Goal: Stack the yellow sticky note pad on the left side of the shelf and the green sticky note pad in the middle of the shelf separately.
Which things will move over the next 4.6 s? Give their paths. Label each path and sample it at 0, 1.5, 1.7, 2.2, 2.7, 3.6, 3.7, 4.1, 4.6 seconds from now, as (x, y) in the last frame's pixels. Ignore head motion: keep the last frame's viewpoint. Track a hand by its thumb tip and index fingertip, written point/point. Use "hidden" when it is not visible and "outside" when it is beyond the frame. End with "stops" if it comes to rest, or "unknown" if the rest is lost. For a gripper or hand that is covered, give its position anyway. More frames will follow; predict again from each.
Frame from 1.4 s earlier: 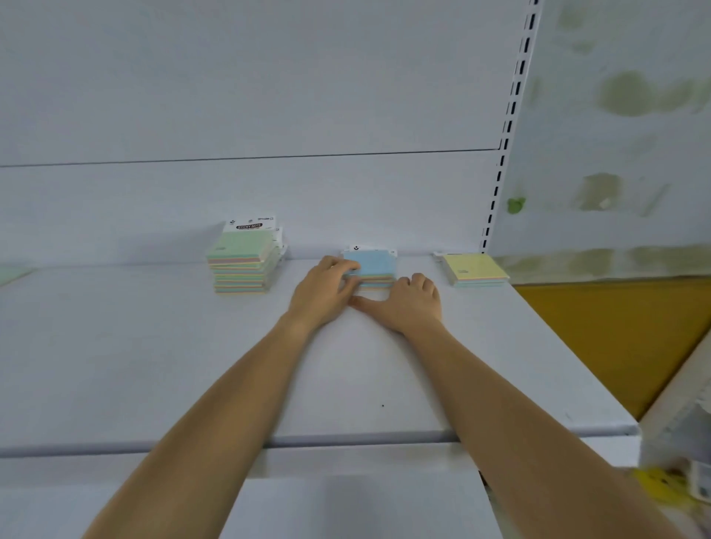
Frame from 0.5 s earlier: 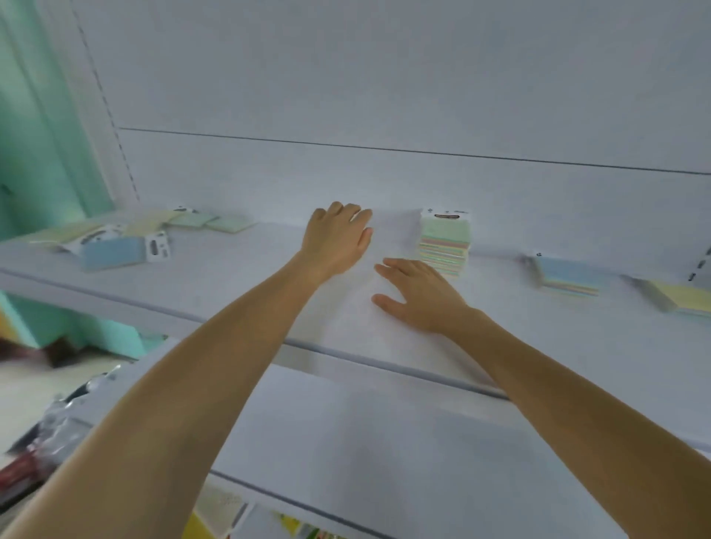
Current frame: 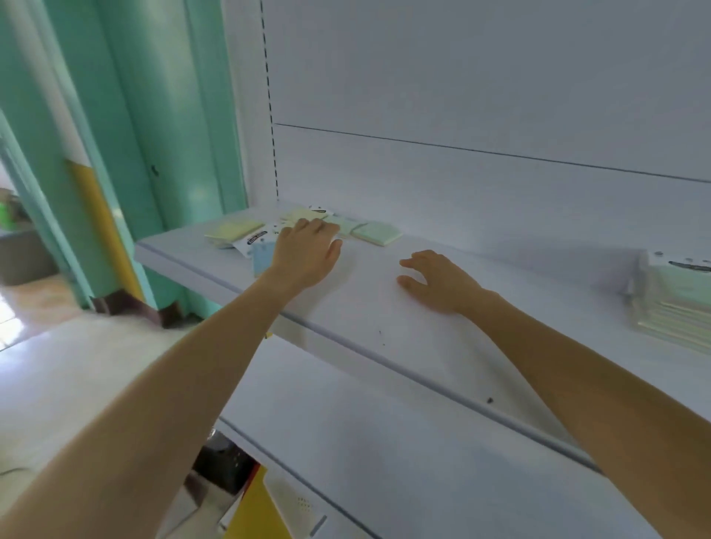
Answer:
yellow sticky note pad: (302, 216) (312, 196) (310, 187) (398, 207) (578, 285) (590, 302) (590, 301) outside outside
green sticky note pad: (377, 232) (394, 226) (392, 225) (488, 242) outside (699, 281) stops
left hand: (334, 238)/(331, 224) (294, 194)/(314, 177) (296, 196)/(311, 172) (389, 215)/(406, 191) (549, 289)/(566, 256) (555, 304)/(561, 271) (555, 301)/(560, 268) (705, 320)/outside outside
right hand: (399, 277)/(400, 261) (393, 239)/(394, 217) (391, 235)/(393, 218) (500, 255)/(502, 220) outside outside outside outside outside

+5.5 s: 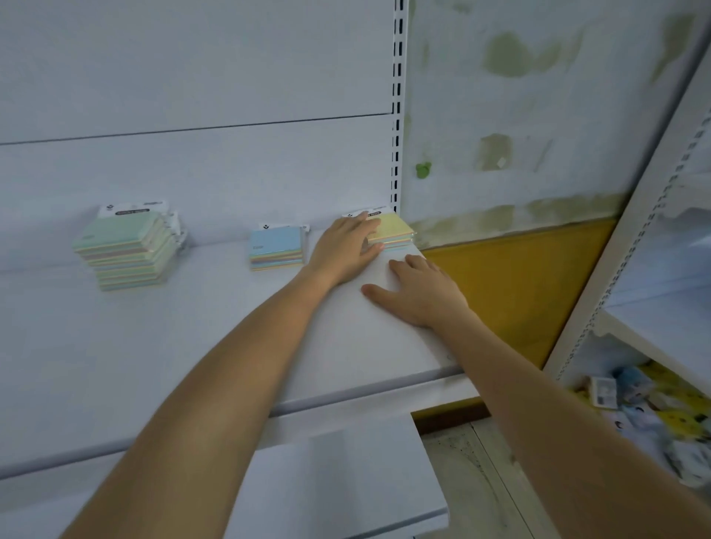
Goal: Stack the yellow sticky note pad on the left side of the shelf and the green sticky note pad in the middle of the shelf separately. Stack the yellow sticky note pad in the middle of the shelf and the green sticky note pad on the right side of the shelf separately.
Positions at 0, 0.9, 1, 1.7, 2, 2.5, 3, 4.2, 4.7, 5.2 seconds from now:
yellow sticky note pad: (386, 226) (371, 225) stops
yellow sticky note pad: outside outside outside outside outside outside outside outside outside (96, 186)
green sticky note pad: outside outside outside outside outside outside outside (81, 245) (112, 217) (111, 219)
left hand: (378, 242)/(375, 219) outside outside outside outside outside outside outside outside (107, 185)/(108, 157)
right hand: (365, 286)/(389, 266) outside outside outside outside outside outside (108, 253)/(119, 220) (133, 211)/(150, 211) (264, 224)/(275, 208)

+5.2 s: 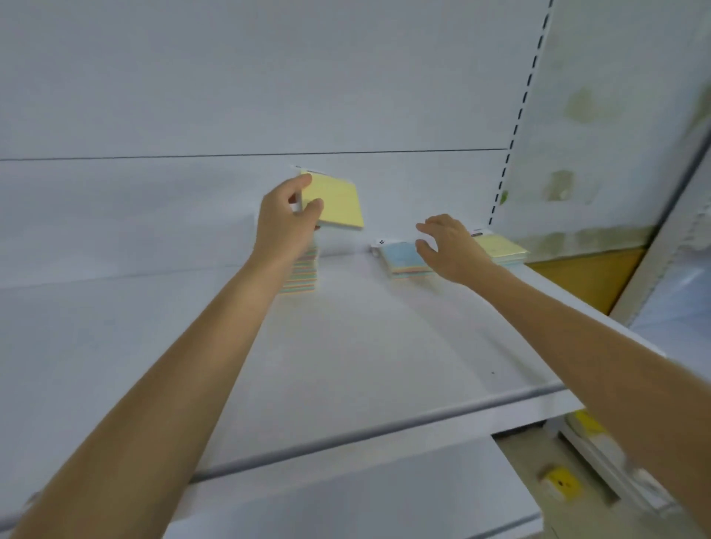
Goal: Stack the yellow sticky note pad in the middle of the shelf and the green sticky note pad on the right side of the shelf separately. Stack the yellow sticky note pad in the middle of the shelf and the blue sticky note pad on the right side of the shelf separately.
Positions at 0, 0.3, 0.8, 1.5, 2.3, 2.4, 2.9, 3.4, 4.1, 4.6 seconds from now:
yellow sticky note pad: (331, 200) (454, 220) (495, 236) stops
left hand: (314, 199)/(308, 175) (441, 219)/(429, 200) (495, 231)/(473, 220) (463, 240)/(440, 234) outside outside outside outside outside outside
right hand: (419, 239)/(418, 226) (493, 282)/(486, 272) (492, 287)/(487, 277) (489, 286)/(482, 271) outside outside outside outside outside outside

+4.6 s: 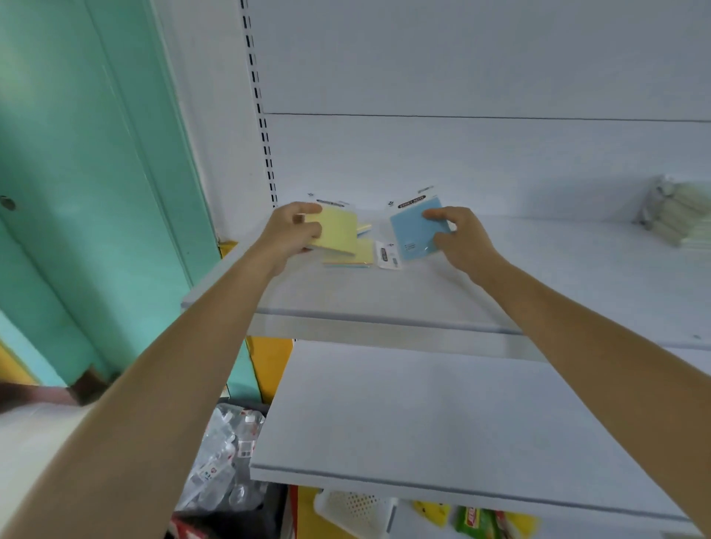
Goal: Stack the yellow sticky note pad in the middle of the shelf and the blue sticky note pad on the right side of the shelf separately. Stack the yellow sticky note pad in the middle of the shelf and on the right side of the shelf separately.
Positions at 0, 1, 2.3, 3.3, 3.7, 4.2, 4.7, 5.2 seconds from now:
blue sticky note pad: (419, 226) outside outside outside outside outside outside hidden
yellow sticky note pad: (332, 227) outside outside outside outside stops
left hand: (318, 231)/(324, 209) outside outside outside outside outside (573, 267)/(535, 256) (332, 247)/(319, 242)
right hand: (440, 235)/(427, 211) outside outside outside outside outside (643, 290)/(606, 268) (393, 252)/(387, 243)

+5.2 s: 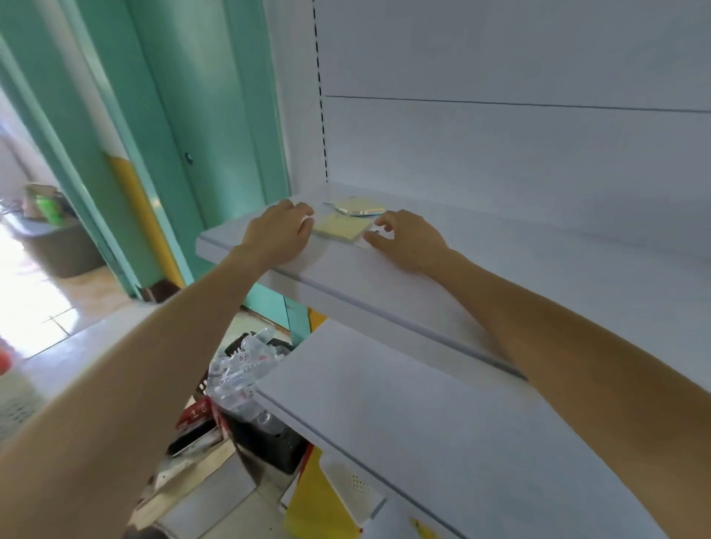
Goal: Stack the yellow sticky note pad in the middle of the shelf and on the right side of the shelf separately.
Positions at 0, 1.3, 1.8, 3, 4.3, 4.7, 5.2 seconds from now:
yellow sticky note pad: (359, 207) (358, 206) (360, 200) outside outside outside outside
yellow sticky note pad: (342, 227) (404, 236) (434, 226) outside outside outside hidden
left hand: (308, 217)/(308, 212) (353, 210)/(360, 199) (348, 201)/(364, 180) outside outside outside outside
right hand: (365, 234)/(375, 227) (399, 235)/(424, 213) (452, 230)/(443, 206) outside outside outside outside

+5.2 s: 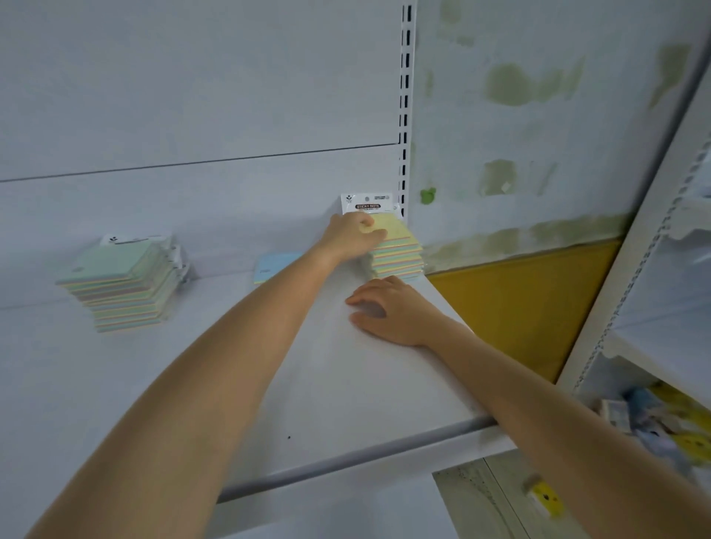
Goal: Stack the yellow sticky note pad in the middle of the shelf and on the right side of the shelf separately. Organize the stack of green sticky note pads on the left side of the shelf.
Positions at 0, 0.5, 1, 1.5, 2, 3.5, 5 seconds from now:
green sticky note pad: (109, 261) (109, 261) (109, 261) (109, 261) (125, 257) (136, 256) (114, 255)
stack of green sticky note pads: (123, 288) (123, 288) (123, 288) (123, 288) (137, 287) (151, 283) (129, 285)
left hand: (383, 234)/(372, 223) (388, 235)/(374, 207) (176, 204)/(170, 169) (52, 270)/(67, 235) (88, 282)/(89, 253) (112, 324)/(119, 301) (90, 288)/(97, 271)
right hand: (350, 314)/(345, 298) (350, 314)/(343, 298) (313, 316)/(303, 300) (105, 295)/(122, 251) (137, 276)/(142, 250) (145, 321)/(162, 301) (135, 271)/(141, 251)

